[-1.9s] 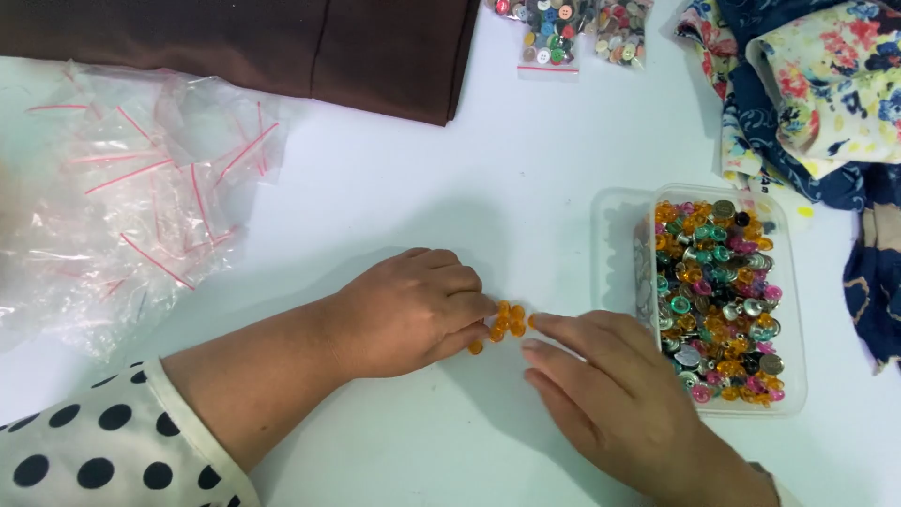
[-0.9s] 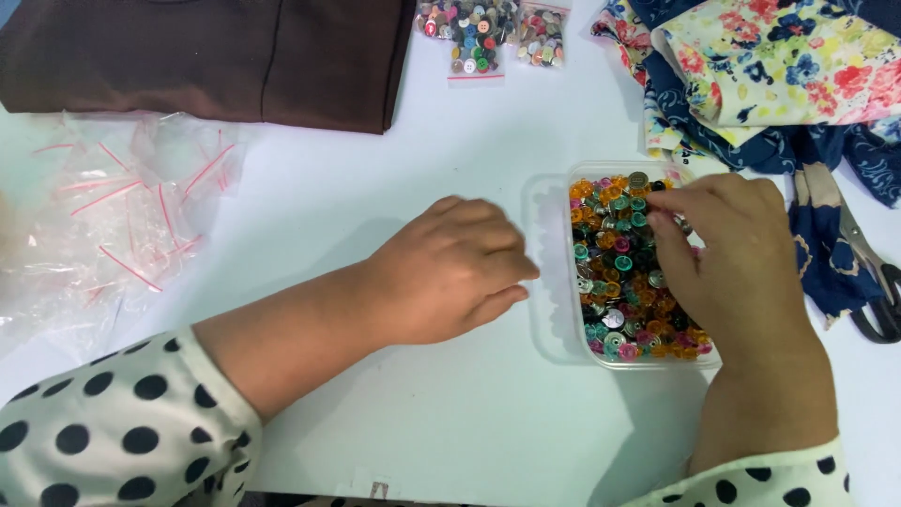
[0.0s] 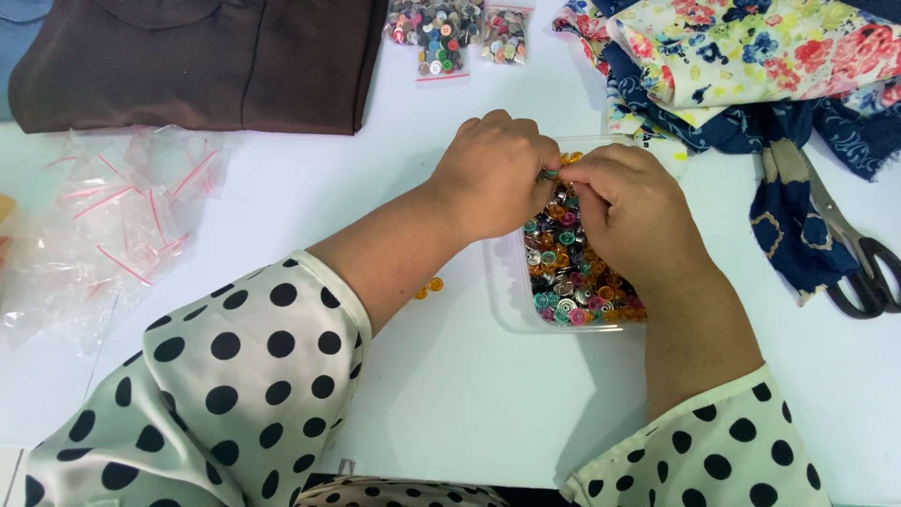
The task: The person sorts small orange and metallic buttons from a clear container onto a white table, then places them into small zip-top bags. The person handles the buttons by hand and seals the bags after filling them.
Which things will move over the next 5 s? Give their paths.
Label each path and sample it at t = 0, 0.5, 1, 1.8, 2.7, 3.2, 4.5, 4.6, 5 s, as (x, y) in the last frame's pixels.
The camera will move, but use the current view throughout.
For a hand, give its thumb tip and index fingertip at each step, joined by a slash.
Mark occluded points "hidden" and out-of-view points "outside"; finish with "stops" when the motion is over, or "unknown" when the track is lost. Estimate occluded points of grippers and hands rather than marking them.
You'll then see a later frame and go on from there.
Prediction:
bunch of orange buttons: (429, 287) (423, 287) (417, 286) (421, 296) (412, 300) (395, 297) (372, 289) stops
left hand: (540, 185)/(544, 177) (462, 273)/(455, 266) (358, 308)/(335, 324) (363, 285)/(354, 298) (393, 332)/(385, 283) (379, 339)/(383, 272) (504, 371)/(512, 344) (505, 369)/(509, 347) (505, 366)/(502, 351)
right hand: (579, 179)/(559, 173) (468, 267)/(454, 252) (398, 314)/(371, 296) (429, 287)/(395, 264) (417, 326)/(399, 271) (415, 315)/(403, 291) (596, 288)/(583, 264) (593, 295)/(577, 276) (593, 282)/(562, 279)

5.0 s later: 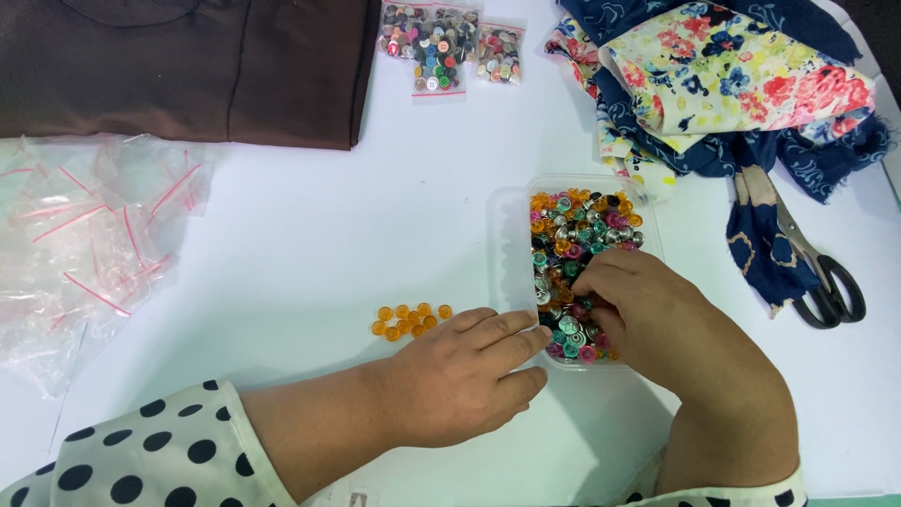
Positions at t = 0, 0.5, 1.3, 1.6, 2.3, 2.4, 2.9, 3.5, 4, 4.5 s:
bunch of orange buttons: (408, 320) (408, 320) (408, 320) (353, 329) (395, 323) (398, 323) (409, 327) (407, 321) (414, 322) (413, 327)
left hand: (533, 390)/(529, 374) (528, 386)/(526, 374) (404, 327)/(418, 312) (338, 277)/(358, 272) (369, 316)/(377, 296) (382, 354)/(386, 291) (389, 357)/(389, 308) (392, 352)/(381, 333) (393, 359)/(398, 324) (379, 363)/(392, 306)
right hand: (605, 302)/(575, 298) (611, 295)/(585, 291) (544, 289)/(534, 274) (371, 319)/(338, 312) (443, 316)/(413, 284) (439, 341)/(419, 291) (439, 344)/(426, 299) (423, 348)/(417, 308) (434, 337)/(422, 296) (469, 321)/(430, 290)

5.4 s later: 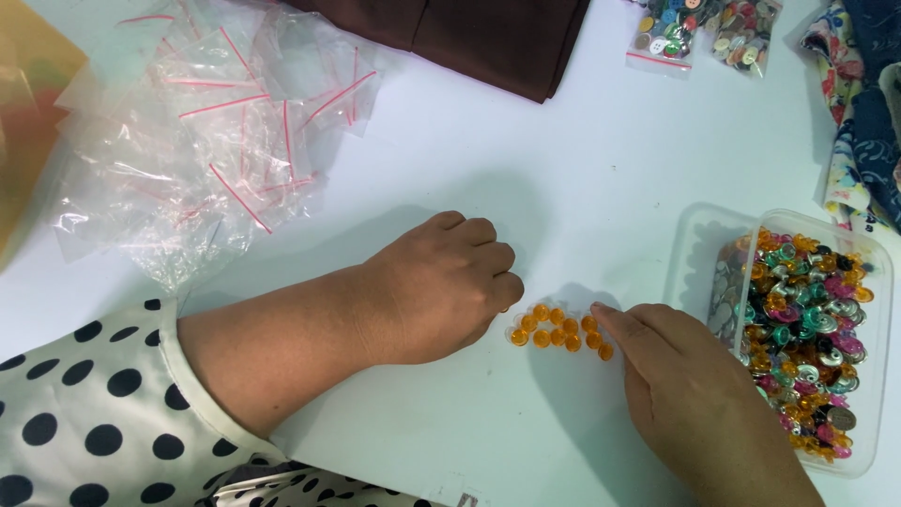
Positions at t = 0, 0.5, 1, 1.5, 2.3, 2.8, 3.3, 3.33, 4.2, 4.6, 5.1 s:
left hand: (472, 282)/(469, 303) (474, 283)/(472, 302) (473, 283)/(468, 302) (479, 290)/(478, 302) (472, 322)/(477, 339) (500, 375)/(506, 372) (548, 395)/(552, 370) (549, 391)/(546, 374) (517, 365)/(499, 348) (519, 386)/(562, 337) (518, 376)/(560, 320)
right hand: (633, 349)/(598, 304) (639, 347)/(607, 311) (635, 347)/(605, 314) (594, 353)/(582, 317) (538, 349)/(517, 339) (537, 385)/(519, 365) (602, 390)/(592, 371) (633, 373)/(622, 363) (786, 314)/(804, 278) (779, 311)/(797, 278) (787, 311)/(800, 277)

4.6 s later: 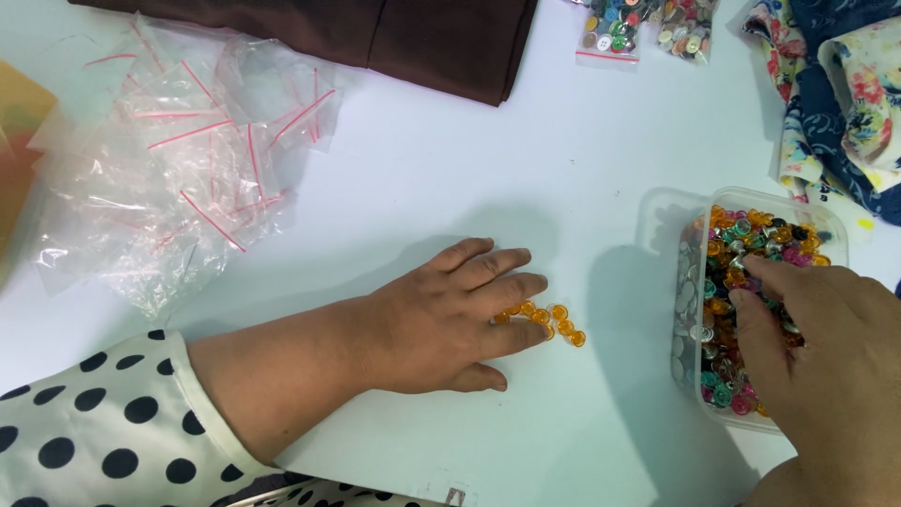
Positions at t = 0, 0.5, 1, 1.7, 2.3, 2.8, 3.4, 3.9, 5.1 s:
left hand: (502, 384)/(537, 332) (500, 374)/(534, 316) (492, 357)/(520, 291) (496, 338)/(524, 287) (702, 299)/(720, 284) (726, 245)/(738, 231) (747, 317)/(749, 293) (717, 309)/(726, 296) outside
right hand: (742, 289)/(755, 257) (750, 289)/(759, 255) (814, 267)/(811, 235) (779, 285)/(788, 249) (872, 274)/(824, 254) (808, 270)/(780, 244) (796, 276)/(783, 270) (755, 296)/(756, 303) (772, 283)/(795, 254)

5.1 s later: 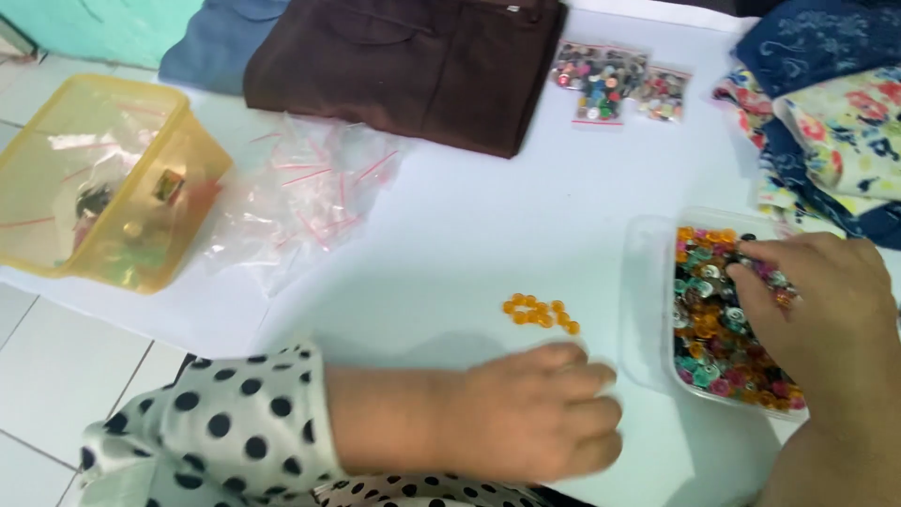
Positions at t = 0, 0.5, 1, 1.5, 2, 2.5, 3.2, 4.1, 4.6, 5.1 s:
small clear zip-top bag: hidden (256, 268) (248, 270) (338, 311) (505, 204) (513, 229) (521, 227) (505, 246) (509, 246) (501, 240)
left hand: (612, 431)/(595, 437) (315, 386)/(315, 350) (247, 359)/(262, 346) (373, 344)/(364, 299) (487, 204)/(491, 201) (487, 209)/(499, 224) (482, 222)/(499, 194) (520, 285)/(529, 222) (518, 284)/(528, 226) (518, 284)/(517, 223)
right hand: (733, 271)/(746, 246) (423, 371)/(420, 362) (305, 310)/(284, 293) (357, 369)/(351, 356) (552, 251)/(569, 200) (562, 242)/(584, 199) (571, 242)/(589, 206) (559, 246)/(564, 221) (553, 261)/(560, 214) (571, 323)/(560, 306)

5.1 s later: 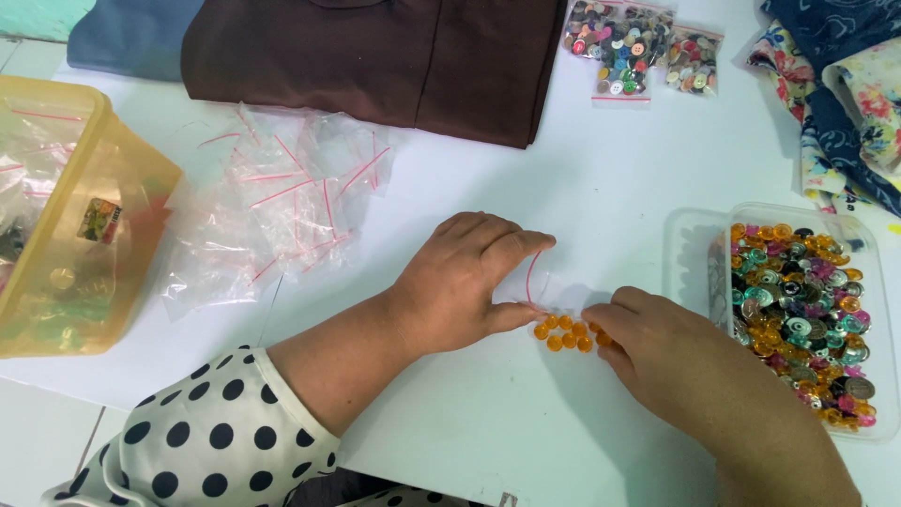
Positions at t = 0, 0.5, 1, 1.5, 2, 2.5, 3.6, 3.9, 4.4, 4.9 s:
small clear zip-top bag: (535, 277) (534, 282) (546, 311) (531, 267) (533, 271) (539, 288) (534, 288) (537, 290) (526, 268) (531, 281)
left hand: (546, 314)/(545, 245) (547, 324)/(550, 248) (563, 357)/(580, 278) (548, 315)/(541, 226) (546, 316)/(545, 231) (553, 333)/(560, 249) (549, 339)/(556, 250) (549, 343)/(557, 254) (544, 315)/(543, 231) (545, 330)/(549, 243)
right hand: (601, 345)/(585, 324) (610, 304)/(598, 291) (571, 322)/(569, 303) (581, 349)/(574, 314) (592, 322)/(579, 300) (601, 297)/(601, 280) (612, 299)/(603, 297) (597, 316)/(586, 309) (552, 347)/(551, 333) (614, 294)/(605, 293)

